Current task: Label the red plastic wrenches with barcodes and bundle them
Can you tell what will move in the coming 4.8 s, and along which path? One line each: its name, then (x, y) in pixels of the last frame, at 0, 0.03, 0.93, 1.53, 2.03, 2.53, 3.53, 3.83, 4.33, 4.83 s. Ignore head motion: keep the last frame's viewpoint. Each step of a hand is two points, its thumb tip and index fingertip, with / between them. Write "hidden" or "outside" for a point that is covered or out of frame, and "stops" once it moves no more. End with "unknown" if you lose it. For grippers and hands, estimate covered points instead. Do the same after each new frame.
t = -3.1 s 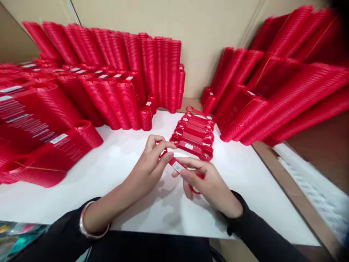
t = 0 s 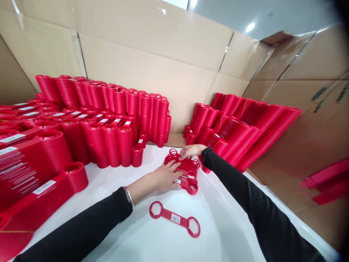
stack of red plastic wrenches: (183, 166) (183, 166) (185, 167) (195, 154) (191, 162) (196, 157) (208, 183) (205, 179) (183, 172) (174, 164)
red plastic wrench with barcode: (178, 182) (178, 182) (178, 182) (178, 182) (178, 182) (178, 182) (182, 207) (178, 204) stops
red plastic wrench with barcode: hidden hidden hidden hidden hidden (186, 167) (180, 182) stops
left hand: (182, 189)/(184, 174) (182, 189)/(183, 174) (181, 182)/(179, 178) (179, 174)/(181, 168) (181, 171)/(185, 171) (177, 167)/(178, 171) (180, 206)/(180, 203) (187, 179)/(179, 162) (184, 157)/(180, 145) (176, 151)/(177, 137)
right hand: (179, 161)/(180, 161) (179, 162)/(180, 161) (183, 173)/(180, 170) (192, 158)/(187, 155) (187, 172)/(184, 168) (189, 163)/(186, 157) (206, 194)/(203, 179) (199, 192)/(191, 176) (170, 175)/(170, 158) (166, 167)/(170, 158)

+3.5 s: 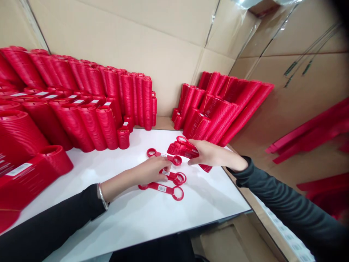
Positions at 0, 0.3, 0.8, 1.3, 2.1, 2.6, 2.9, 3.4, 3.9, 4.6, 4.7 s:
stack of red plastic wrenches: (188, 154) (184, 148) (165, 144) (156, 139) (152, 143) (151, 143) (152, 143) (154, 136) (160, 135) (161, 139) (162, 139)
left hand: (166, 177)/(167, 175) (171, 153)/(164, 140) (166, 132)/(162, 121) (159, 128)/(160, 114) (158, 126)/(156, 116) (157, 121)/(155, 114) (157, 124)/(158, 116) (151, 121)/(149, 119) (148, 123)/(146, 121) (147, 125)/(147, 130) (147, 127)/(147, 129)
right hand: (188, 164)/(186, 153) (181, 161)/(174, 150) (153, 149)/(153, 134) (150, 143)/(155, 136) (153, 141)/(152, 145) (149, 152)/(142, 146) (150, 155)/(148, 153) (161, 149)/(156, 141) (179, 129)/(172, 128) (181, 129)/(176, 132) (182, 130)/(176, 131)

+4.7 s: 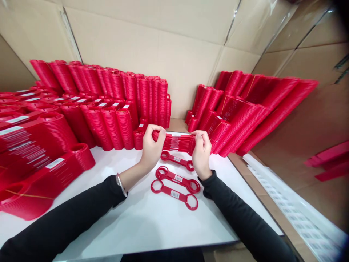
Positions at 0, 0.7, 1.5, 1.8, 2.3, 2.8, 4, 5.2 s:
stack of red plastic wrenches: (177, 143) (182, 148) (181, 156) (182, 156) (180, 156) (177, 155) (181, 155) (181, 156)
left hand: (162, 130)/(162, 132) (178, 162)/(175, 150) (168, 158)/(172, 154) (168, 159)/(175, 152) (169, 159)/(175, 153) (167, 159)/(171, 143) (176, 150)/(172, 146) (174, 144)/(174, 147)
right hand: (199, 133)/(192, 135) (196, 138)/(191, 138) (188, 172)/(190, 141) (187, 169)/(189, 143) (188, 164)/(189, 160) (189, 171)/(188, 162) (187, 154)/(184, 152) (177, 177)/(176, 173)

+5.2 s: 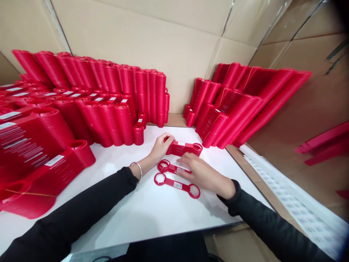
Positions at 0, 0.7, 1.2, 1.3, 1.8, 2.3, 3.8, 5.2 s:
red plastic wrench with barcode: (177, 185) (177, 185) (177, 185) (177, 185) (177, 185) (177, 185) (178, 187) (182, 145)
red plastic wrench with barcode: (178, 170) (187, 168) (190, 175) (191, 172) (184, 143) (181, 142) (182, 141) hidden
red plastic wrench with barcode: (178, 172) (185, 175) (185, 178) (187, 174) (183, 145) hidden hidden hidden
left hand: (174, 137)/(174, 141) (173, 136)/(173, 141) (173, 137)/(173, 141) (171, 135)/(173, 141) (162, 128)/(172, 141) (173, 137)/(172, 136) (170, 131)/(173, 137) (169, 134)/(172, 139)
right hand: (179, 169)/(178, 166) (188, 171)/(185, 172) (193, 179)/(189, 177) (192, 178)/(188, 175) (185, 145)/(182, 146) (179, 147)/(176, 144) (187, 187)/(184, 187) (200, 141)/(193, 143)

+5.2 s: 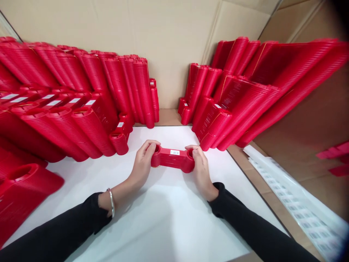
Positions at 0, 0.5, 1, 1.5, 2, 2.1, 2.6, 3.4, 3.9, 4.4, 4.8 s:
red plastic wrench with barcode: (173, 152) (172, 148) (173, 149) (175, 147) (195, 131) (188, 135) (172, 152) stops
red plastic wrench with barcode: hidden hidden hidden (171, 152) (154, 129) (132, 113) (120, 134) (164, 178) (152, 202) (150, 203) (151, 205)
left hand: (155, 143)/(160, 147) (151, 139)/(159, 145) (152, 139)/(159, 143) (164, 151)/(154, 134) (140, 125)/(133, 116) (112, 107)/(103, 98) (92, 92)/(94, 92) (146, 161)/(150, 161) (159, 216)/(164, 177) (155, 223)/(161, 176) (156, 223)/(161, 177)
right hand: (195, 149)/(187, 151) (193, 144)/(185, 148) (178, 152)/(176, 150) (180, 151)/(177, 148) (198, 138)/(196, 133) (192, 142)/(190, 137) (178, 154)/(176, 153) (170, 184)/(168, 169) (169, 179)/(166, 180) (151, 210)/(152, 217) (152, 211)/(155, 219)

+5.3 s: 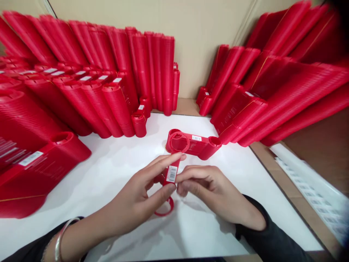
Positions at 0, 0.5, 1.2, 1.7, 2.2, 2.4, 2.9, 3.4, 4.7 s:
red plastic wrench with barcode: (171, 175) (203, 141) (194, 140) (195, 141) (193, 138) (193, 138) (194, 136) (200, 120) (193, 142)
left hand: (174, 184)/(184, 158) (192, 146)/(194, 142) (181, 139)/(186, 135) (187, 141)/(193, 141) (181, 129)/(182, 133) (180, 130)/(180, 134) (183, 133)/(175, 120) (196, 117)/(193, 125) (183, 144)/(191, 138)
right hand: (182, 180)/(177, 188) (217, 149)/(211, 142) (205, 144)/(199, 139) (203, 144)/(196, 141) (204, 142)/(200, 136) (207, 142)/(207, 132) (197, 140)/(194, 139) (202, 122)/(206, 129) (205, 152)/(203, 140)

